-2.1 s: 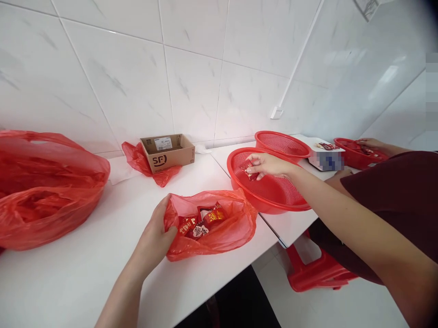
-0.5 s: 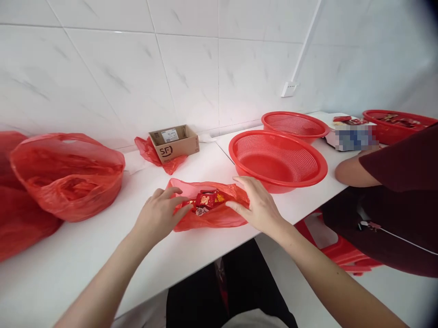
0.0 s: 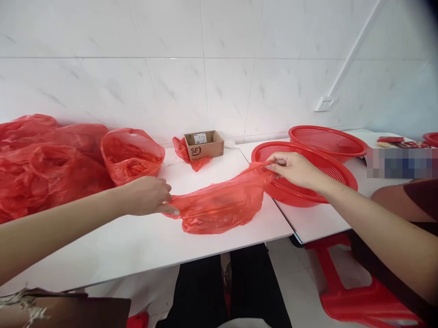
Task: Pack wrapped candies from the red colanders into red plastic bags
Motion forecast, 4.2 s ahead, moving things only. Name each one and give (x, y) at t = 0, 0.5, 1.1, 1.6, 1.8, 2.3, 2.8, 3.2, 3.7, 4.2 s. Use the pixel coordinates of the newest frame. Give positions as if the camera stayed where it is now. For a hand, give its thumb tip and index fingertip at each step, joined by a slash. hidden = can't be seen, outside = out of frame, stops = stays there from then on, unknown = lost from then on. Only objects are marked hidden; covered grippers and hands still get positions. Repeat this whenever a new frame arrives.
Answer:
red plastic bag: (219, 206) (225, 226) (235, 227) (200, 212) (219, 189) (208, 225) (201, 198) (180, 212) (208, 218) (201, 224)
left hand: (180, 212)/(160, 212) (186, 205)/(191, 209) (199, 262)/(210, 239) (132, 140)/(136, 159) (130, 141)/(126, 159) (124, 130)/(127, 146) (209, 142)/(214, 159) (197, 160)/(199, 174) (185, 174)/(205, 167) (188, 185)/(209, 168)
right hand: (267, 167)/(267, 172) (261, 160)/(260, 164) (273, 167)/(271, 171) (288, 145)/(287, 149) (282, 136)/(278, 140) (265, 145)/(269, 143) (197, 139)/(188, 122) (200, 162)/(199, 163) (201, 176)/(190, 165) (206, 173)/(201, 177)

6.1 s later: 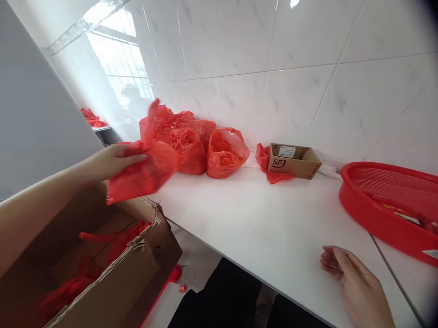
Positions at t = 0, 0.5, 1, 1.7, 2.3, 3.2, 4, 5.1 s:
red plastic bag: hidden hidden hidden (223, 158) (258, 118) (355, 249) (322, 240) (279, 237)
red plastic colander: (396, 208) (396, 208) (396, 208) (396, 208) (396, 208) (396, 208) (396, 208) outside
right hand: (335, 249)/(327, 249) (324, 252)/(320, 253) (320, 251)/(316, 252) (323, 245)/(318, 235) (324, 245)/(315, 239) (354, 244)/(347, 239) (362, 236)/(372, 212) (432, 258)/(427, 251)

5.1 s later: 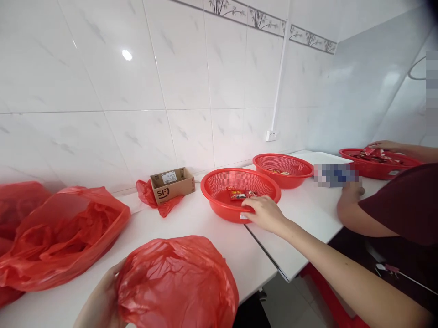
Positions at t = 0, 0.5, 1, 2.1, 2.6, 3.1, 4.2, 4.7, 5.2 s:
red plastic bag: (178, 284) (179, 294) (180, 305) hidden hidden (162, 304) hidden hidden (154, 326)
red plastic colander: (240, 193) (243, 211) (243, 211) (248, 193) (253, 217) stops
red candy packet with yellow lettering: (237, 194) (239, 207) (204, 210) hidden hidden (195, 271) hidden hidden (178, 280)
red candy packet with black and white character: hidden (263, 221) hidden hidden (269, 224) (253, 206) hidden hidden (157, 317)
dark red candy packet with white label: hidden hidden hidden hidden hidden (267, 220) (258, 222) (223, 218) (217, 198)
right hand: (244, 213)/(242, 210) (243, 218)/(238, 203) (210, 213)/(202, 205) (238, 209)/(237, 195) (254, 222)/(249, 206) (245, 204)/(248, 203) (254, 224)/(252, 217) (227, 225)/(222, 218) (210, 210)/(207, 200)

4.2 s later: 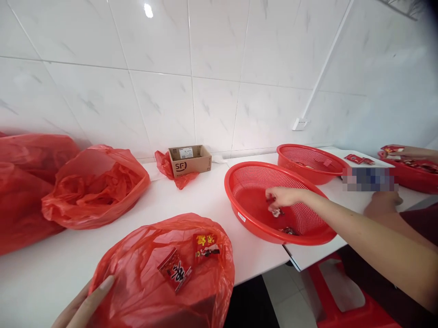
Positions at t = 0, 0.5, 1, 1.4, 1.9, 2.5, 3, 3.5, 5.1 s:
red plastic bag: hidden hidden (174, 279) (173, 287) (170, 287) (166, 281) (166, 280) (166, 279) (163, 283)
red candy packet with yellow lettering: hidden hidden (207, 246) (200, 255) (200, 253) (201, 250) (204, 247) (206, 244) (204, 249)
dark red candy packet with white label: (275, 210) (241, 199) (244, 177) (194, 231) (174, 269) (174, 247) (177, 244) (180, 242) (176, 248)
small red-orange wrapped candy: hidden hidden hidden (263, 202) (263, 202) hidden hidden (224, 213) (157, 271)
dark red and black candy packet: (289, 231) (289, 231) (289, 231) (289, 231) (289, 231) (289, 231) (289, 231) (289, 231) (216, 220)
right hand: (271, 210)/(269, 203) (244, 206)/(239, 199) (234, 189)/(230, 178) (193, 245)/(183, 225) (172, 280)/(164, 248) (237, 187)/(236, 183) unknown

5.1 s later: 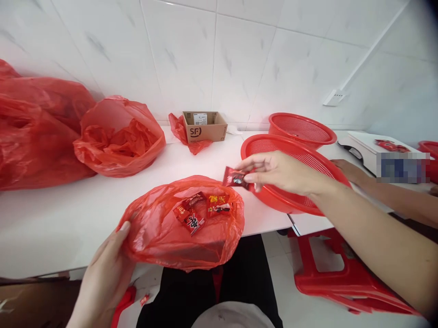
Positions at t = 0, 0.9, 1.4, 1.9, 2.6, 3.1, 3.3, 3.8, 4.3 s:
red plastic bag: (183, 223) (183, 213) (182, 208) (206, 206) (204, 158) (219, 149) (214, 150) (213, 142) (216, 129)
red plastic colander: (294, 175) (298, 179) (383, 141) stops
red candy packet with black and white character: (192, 220) hidden hidden (210, 210) hidden hidden hidden hidden hidden
right hand: (242, 180)/(232, 173) (288, 218)/(271, 204) (217, 243)/(213, 229) (233, 215)/(224, 200) (262, 124)/(258, 130) (267, 109)/(277, 104) (247, 116)/(253, 109) (267, 92)/(262, 91) (268, 52)/(272, 34)

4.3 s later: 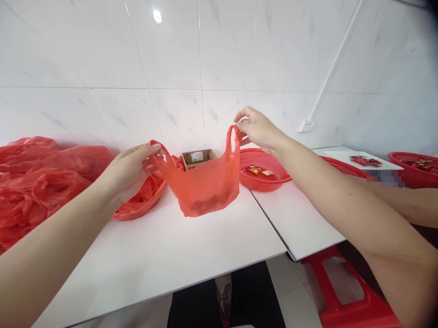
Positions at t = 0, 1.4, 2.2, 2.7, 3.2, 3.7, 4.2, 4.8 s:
red plastic bag: (205, 185) (199, 207) (207, 200) (214, 223) (227, 240) (219, 238) (218, 239) (215, 238)
left hand: (163, 146)/(164, 156) (202, 194)/(210, 193) (177, 204)/(184, 200) (182, 198)/(192, 194) (219, 216)/(224, 218) (195, 221)/(201, 227) (213, 231)/(217, 220) (206, 227)/(211, 225)
right hand: (233, 132)/(233, 125) (203, 173)/(195, 171) (236, 179)/(235, 182) (232, 180)/(228, 182) (236, 215)/(237, 206) (235, 208)/(232, 209) (226, 226)/(222, 214) (224, 223)/(222, 222)

